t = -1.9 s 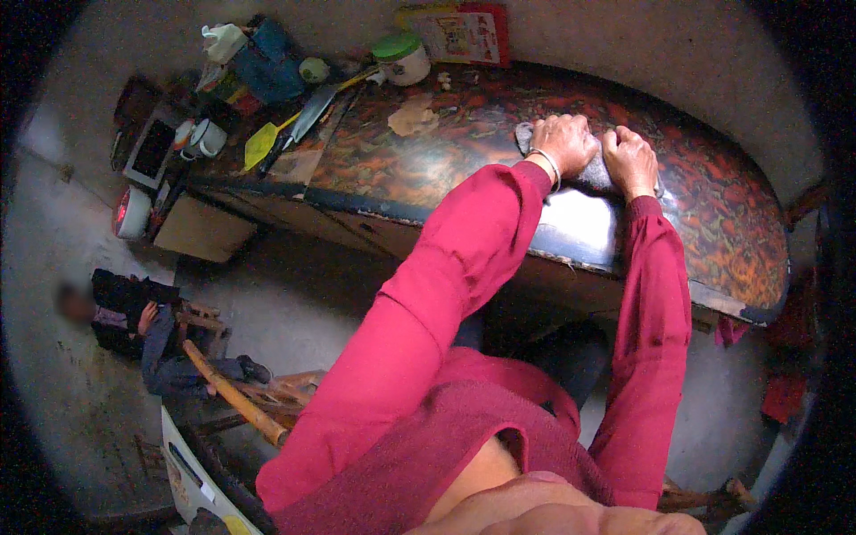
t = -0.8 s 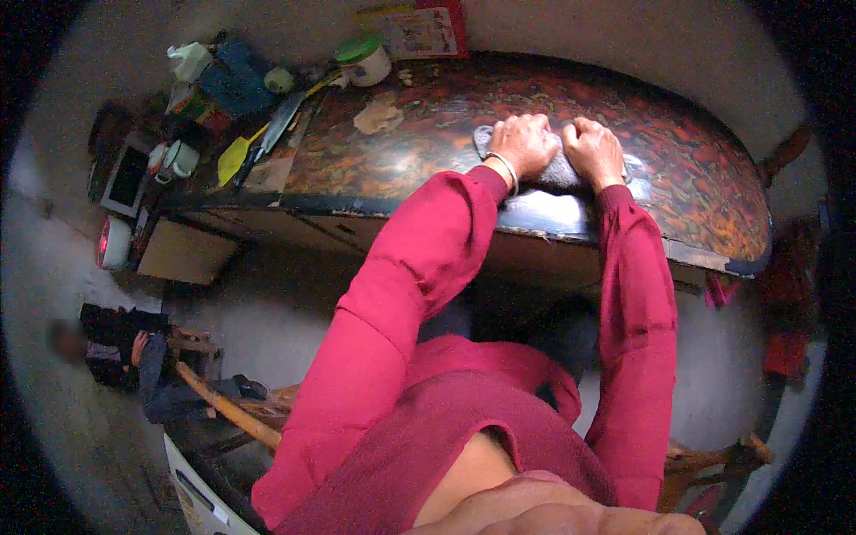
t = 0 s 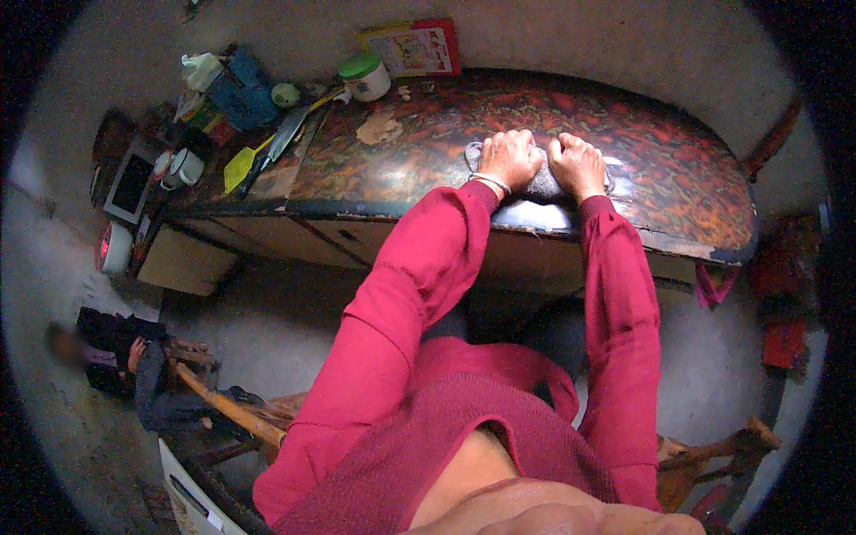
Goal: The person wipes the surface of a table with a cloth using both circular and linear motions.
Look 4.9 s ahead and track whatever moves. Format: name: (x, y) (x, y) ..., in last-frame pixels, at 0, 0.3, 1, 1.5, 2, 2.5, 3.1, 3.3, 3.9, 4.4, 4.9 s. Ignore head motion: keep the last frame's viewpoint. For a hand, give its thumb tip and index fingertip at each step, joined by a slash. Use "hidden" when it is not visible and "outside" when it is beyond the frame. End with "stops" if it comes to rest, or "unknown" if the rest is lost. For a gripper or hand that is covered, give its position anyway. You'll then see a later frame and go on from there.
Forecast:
left hand: (534, 150)/(527, 147) (534, 159)/(525, 157) (533, 132)/(527, 131) (534, 155)/(526, 154) (534, 159)/(527, 156) (535, 136)/(529, 134) (533, 163)/(526, 160) (533, 167)/(527, 163) (537, 140)/(531, 141) (534, 157)/(527, 153) (536, 161)/(528, 158)
right hand: (557, 141)/(561, 147) (556, 150)/(559, 155) (558, 123)/(561, 130) (556, 149)/(559, 152) (555, 148)/(558, 152) (558, 125)/(560, 127) (556, 154)/(559, 158) (555, 157)/(558, 163) (557, 128)/(559, 130) (557, 148)/(560, 151) (557, 150)/(559, 155)

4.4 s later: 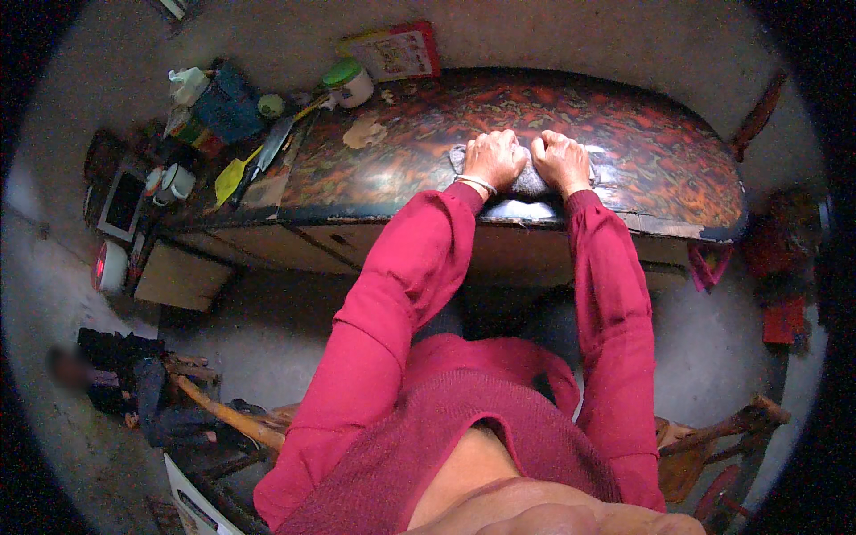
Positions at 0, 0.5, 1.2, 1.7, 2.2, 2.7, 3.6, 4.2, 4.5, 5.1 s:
gray cleaning cloth: (526, 171) (525, 177) (532, 152) (532, 173) (535, 172) (534, 149) (525, 177) (520, 159) (526, 175) (526, 182)
left hand: (519, 150)/(512, 148) (520, 155)/(513, 152) (526, 131)/(516, 130) (528, 154)/(518, 150) (531, 146)/(522, 145) (530, 132)/(522, 129) (521, 157)/(512, 155) (516, 136)/(508, 135) (520, 153)/(512, 151) (520, 159)/(512, 156)
right hand: (540, 140)/(543, 144) (540, 143)/(543, 147) (545, 119)/(550, 125) (546, 142)/(551, 148) (547, 133)/(552, 138) (550, 117)/(556, 124) (542, 148)/(543, 148) (538, 125)/(541, 132) (539, 143)/(543, 149) (536, 146)/(541, 152)

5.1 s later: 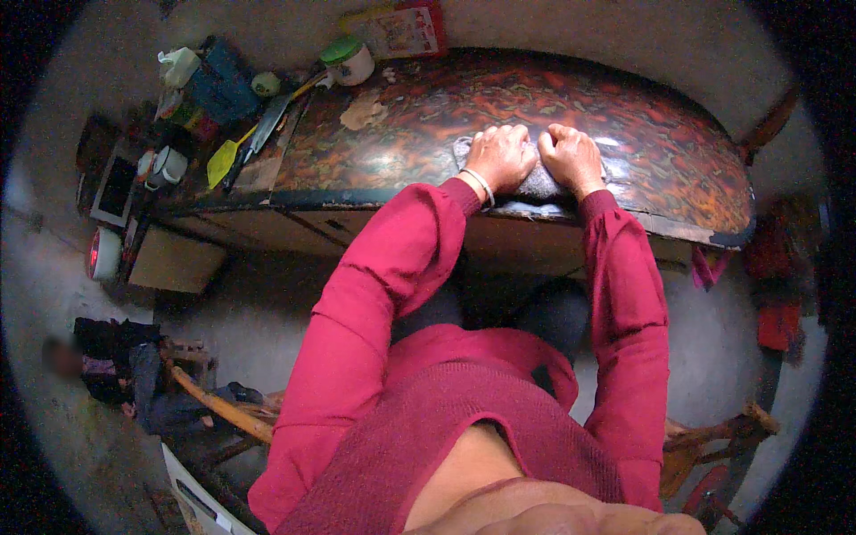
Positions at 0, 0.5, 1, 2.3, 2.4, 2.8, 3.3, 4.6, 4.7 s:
gray cleaning cloth: (534, 171) (532, 148) (532, 175) (534, 153) (535, 157) (534, 173) (536, 145) (533, 180) (531, 181)
left hand: (529, 147)/(520, 143) (525, 127)/(517, 124) (527, 154)/(519, 148) (532, 131)/(521, 126) (532, 137)/(521, 133) (530, 154)/(522, 148) (533, 124)/(522, 121) (530, 162)/(522, 152) (528, 165)/(521, 151)
right hand: (547, 134)/(551, 140) (547, 116)/(550, 122) (548, 140)/(553, 146) (552, 120)/(556, 126) (552, 125)/(557, 133) (551, 143)/(557, 151) (551, 111)/(554, 114) (542, 148)/(554, 155) (538, 154)/(549, 155)

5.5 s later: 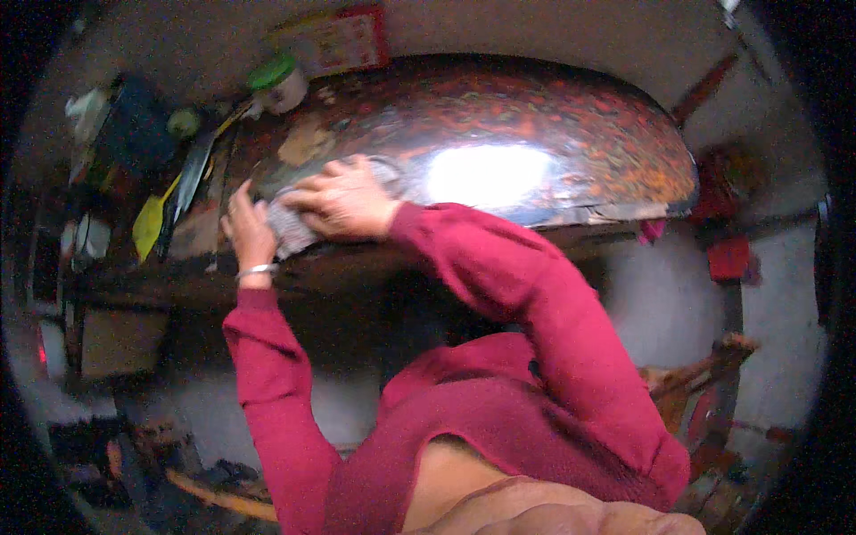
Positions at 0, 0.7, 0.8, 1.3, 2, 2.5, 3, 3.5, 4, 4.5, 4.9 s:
gray cleaning cloth: (328, 203) (505, 140) (568, 133) (635, 175) (583, 103) (544, 144) (519, 122) (497, 80) (485, 160) (389, 189) (299, 178)
left hand: (262, 202)/(250, 182) (253, 199)/(242, 186) (251, 199)/(241, 187) (256, 199)/(249, 183) (260, 209)/(255, 187) (263, 202)/(256, 182) (268, 207)/(261, 185) (275, 206)/(265, 184) (269, 197)/(258, 181) (266, 188)/(242, 174) (256, 192)/(231, 180)
right hand: (316, 216)/(297, 200) (492, 136)/(499, 116) (559, 128)/(570, 116) (627, 167)/(639, 162) (568, 88)/(564, 75) (522, 152)/(515, 135) (493, 123)/(496, 113) (460, 71)/(471, 59) (458, 172)/(463, 151) (372, 215)/(367, 193) (265, 207)/(265, 191)

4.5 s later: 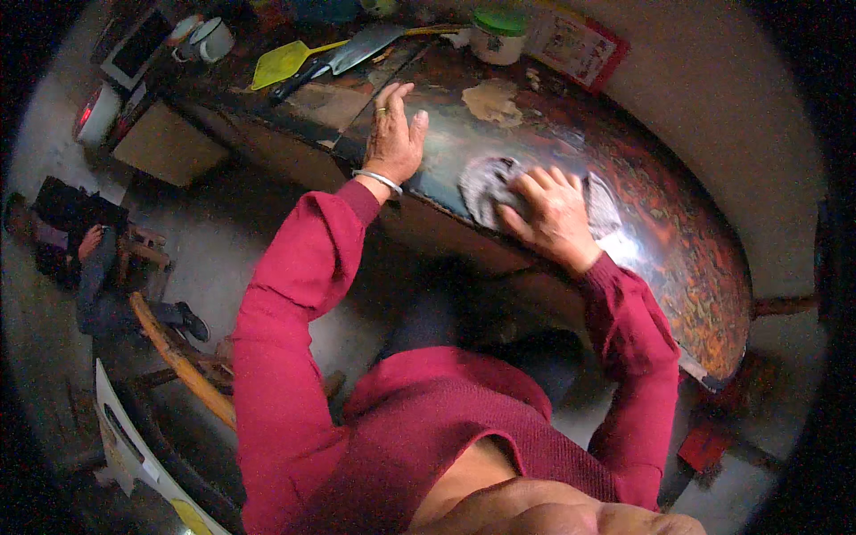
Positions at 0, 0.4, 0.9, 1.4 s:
gray cleaning cloth: (539, 201) (460, 130) (571, 251) (522, 159)
right hand: (510, 211)/(518, 190) (412, 131)/(420, 117) (537, 266)/(548, 239) (480, 165)/(493, 146)

